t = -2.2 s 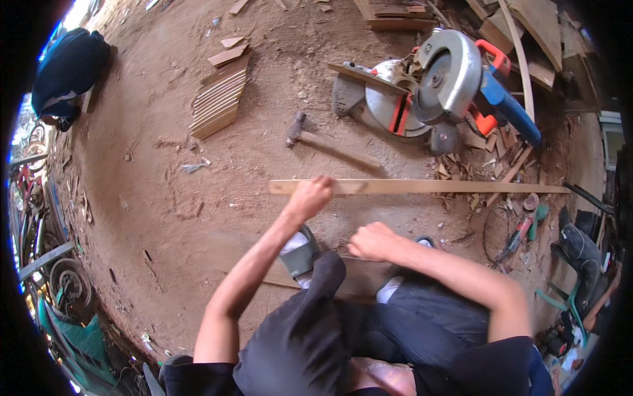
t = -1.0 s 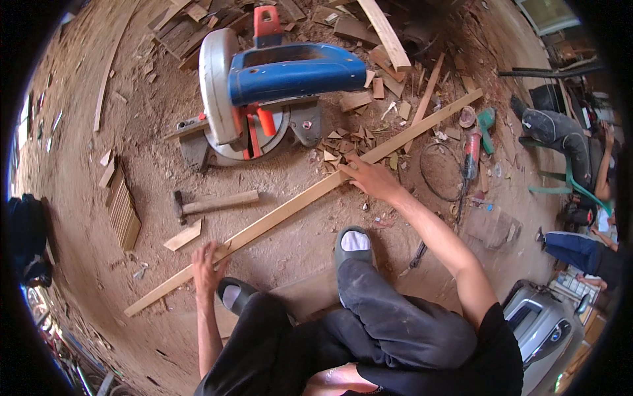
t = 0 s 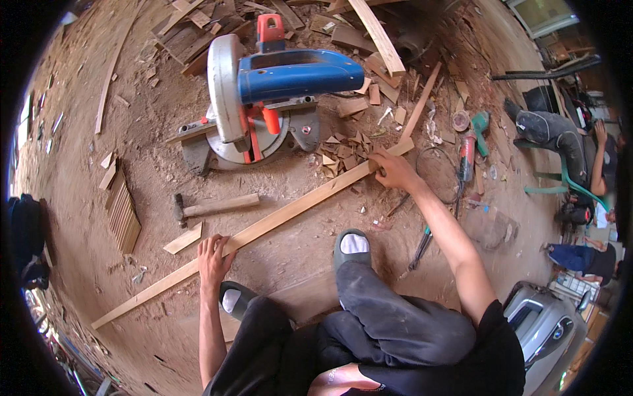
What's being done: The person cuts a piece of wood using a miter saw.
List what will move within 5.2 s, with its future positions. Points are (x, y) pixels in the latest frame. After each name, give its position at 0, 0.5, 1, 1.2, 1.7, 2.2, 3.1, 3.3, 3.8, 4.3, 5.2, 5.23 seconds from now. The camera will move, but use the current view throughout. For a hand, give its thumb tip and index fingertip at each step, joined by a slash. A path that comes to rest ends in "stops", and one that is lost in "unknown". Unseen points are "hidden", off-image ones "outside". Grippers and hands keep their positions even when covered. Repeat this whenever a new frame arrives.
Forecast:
long wooden strip: (255, 231) (224, 251) (213, 240) (239, 250) (272, 235) (229, 274) (224, 204) (239, 193) (238, 206) (340, 212) (323, 206) (327, 206)
left hand: (235, 253)/(226, 236) (211, 270)/(205, 247) (217, 248)/(208, 227) (236, 263)/(229, 243) (248, 256)/(243, 238) (252, 274)/(243, 249) (231, 219)/(229, 197) (254, 207)/(259, 180) (273, 213)/(276, 185) (133, 233)/(118, 208) (297, 217)/(290, 204) (296, 217)/(289, 206)
right hand: (378, 174)/(370, 155) (377, 188)/(369, 168) (380, 185)/(374, 164) (385, 192)/(380, 170) (380, 213)/(388, 207) (379, 208)/(376, 186) (441, 182)/(443, 165) (451, 184)/(451, 165) (337, 205)/(329, 170) (383, 212)/(381, 195) (381, 202)/(371, 179) (380, 203)/(370, 181)

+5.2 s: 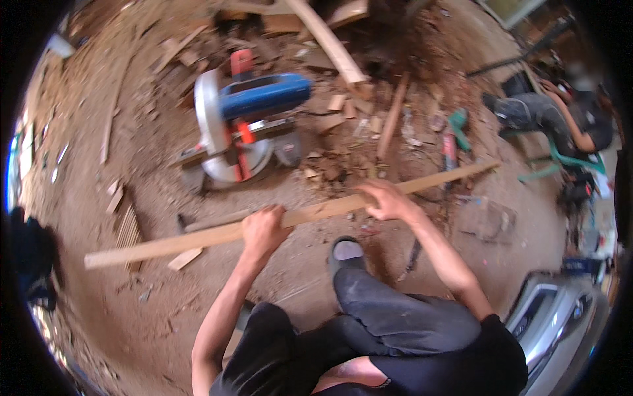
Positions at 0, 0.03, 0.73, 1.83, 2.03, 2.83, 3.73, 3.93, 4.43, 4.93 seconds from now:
long wooden strip: (312, 213) (315, 212) (319, 191) (322, 172) (311, 150) (314, 129) (293, 142) (296, 139) (310, 141) (314, 132)
left hand: (290, 227)/(283, 215) (289, 227)/(282, 216) (245, 239)/(236, 222) (226, 260)/(221, 242) (213, 226)/(210, 205) (193, 198)/(194, 176) (129, 234)/(130, 215) (136, 233)/(136, 214) (179, 213)/(181, 190) (215, 182)/(206, 158)
right hand: (369, 207)/(357, 187) (368, 209)/(357, 189) (336, 195)/(326, 175) (405, 121)/(397, 107) (393, 119)/(386, 99) (321, 132)/(318, 121) (262, 159)/(249, 147) (272, 159)/(259, 146) (326, 146)/(311, 133) (359, 133)/(349, 117)

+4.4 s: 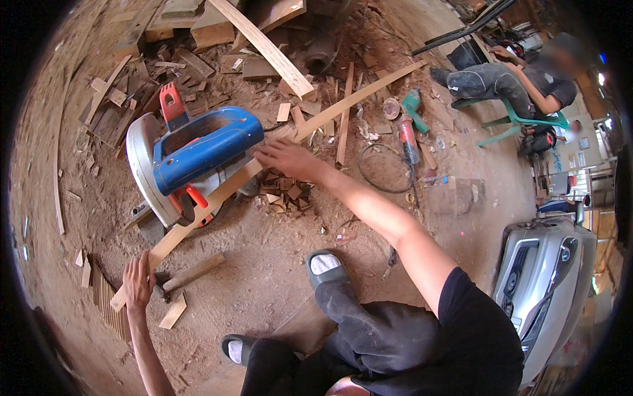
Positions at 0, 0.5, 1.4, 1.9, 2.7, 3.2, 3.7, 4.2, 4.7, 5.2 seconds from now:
long wooden strip: (257, 163) (259, 153) (278, 133) (284, 130) (245, 211) (197, 313) (231, 266) (238, 265) (234, 259) (214, 226)
left hand: (150, 273)/(143, 250) (173, 233)/(156, 211) (152, 240)/(142, 228) (150, 243)/(140, 231) (123, 380)/(113, 372) (184, 390)/(160, 385) (184, 381)/(174, 375) outside/(156, 393) (157, 363)/(144, 359) (141, 311)/(122, 301)
right hand: (274, 164)/(256, 155) (306, 139)/(292, 125) (297, 131)/(293, 126) (297, 131)/(291, 121) (206, 271)/(182, 265) (206, 325)/(182, 325) (249, 282)/(214, 263) (303, 186)/(291, 172) (314, 188)/(305, 173) (327, 151)/(321, 132)

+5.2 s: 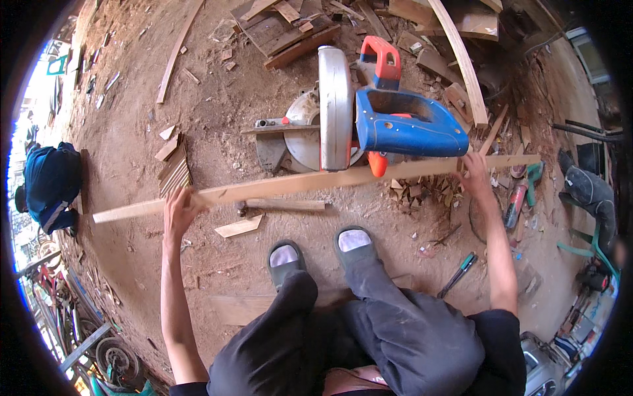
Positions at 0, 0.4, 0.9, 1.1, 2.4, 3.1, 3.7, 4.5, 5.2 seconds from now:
long wooden strip: (331, 178) (303, 147) (314, 139) (308, 137) (295, 138) (290, 138) (292, 138) (293, 136) (290, 133)
blue and orange miter saw: (351, 119) (351, 119) (351, 119) (351, 119) (355, 122) (356, 139) (355, 137) (350, 143) (350, 142)
left hand: (205, 209)/(192, 191) (219, 164)/(211, 145) (213, 155)/(207, 138) (214, 153)/(209, 135) (304, 152)/(311, 143) (307, 149)/(308, 142) (307, 148)/(307, 123) stops
right hand: (454, 173)/(459, 155) (456, 156)/(462, 141) (446, 147)/(452, 134) (446, 147)/(453, 134) (408, 184)/(407, 134) (390, 203)/(392, 180) (386, 203)/(396, 183) (385, 205)/(386, 192) (384, 206)/(384, 194)

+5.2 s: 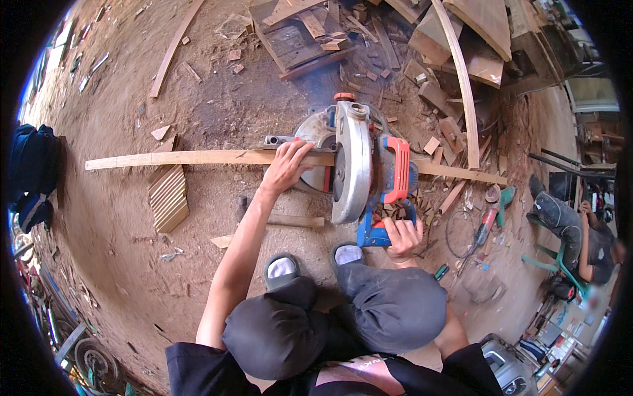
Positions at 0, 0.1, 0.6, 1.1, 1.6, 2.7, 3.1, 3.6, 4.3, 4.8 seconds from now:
long wooden strip: (312, 157) (309, 158) (311, 160) (437, 177) (437, 177) (437, 177) (437, 177) (457, 188) (406, 206) (379, 212)
sawn-off length of wooden strip: hidden hidden hidden (208, 157) (207, 154) (219, 150) (207, 149) (192, 262) (263, 281) (263, 282)
blue and orange miter saw: (358, 166) (355, 166) (352, 166) (356, 164) (363, 161) (370, 159) stops
left hand: (309, 167)/(313, 143) (306, 168)/(309, 144) (310, 167)/(315, 144) (311, 166)/(317, 144) (311, 164)/(316, 143) (245, 159)/(230, 153) (217, 147)/(216, 149) (204, 260)/(192, 255) (268, 291)/(267, 296) (291, 203)/(290, 180)
right hand: (385, 228)/(386, 218) (382, 227)/(382, 217) (383, 226)/(384, 215) (382, 226)/(382, 214) (400, 221)/(402, 196) (436, 201)/(436, 193) (436, 187)/(433, 184) (423, 182)/(425, 169) (374, 199)/(375, 184) (357, 201)/(354, 186)

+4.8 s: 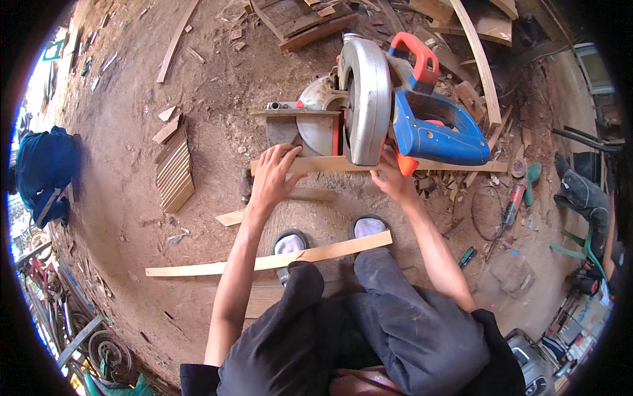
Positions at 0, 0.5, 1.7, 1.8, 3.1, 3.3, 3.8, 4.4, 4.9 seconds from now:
long wooden strip: (391, 164) (392, 154) (330, 114) (328, 114) (314, 104) (313, 105) (315, 105) stops
blue and orange miter saw: (374, 111) (374, 111) (382, 105) (380, 105) (377, 126) stops
left hand: (301, 173)/(298, 147) (316, 157)/(316, 138) (333, 133)/(328, 123) (333, 134)/(328, 123) (331, 134)/(325, 122) (330, 134)/(325, 124) (329, 133)/(330, 111) stops
right hand: (374, 172)/(370, 155) (406, 161)/(412, 141) (421, 181)/(439, 124) (416, 183)/(436, 128) (397, 198)/(409, 178) (397, 200)/(410, 179) (395, 198)/(409, 181) stops

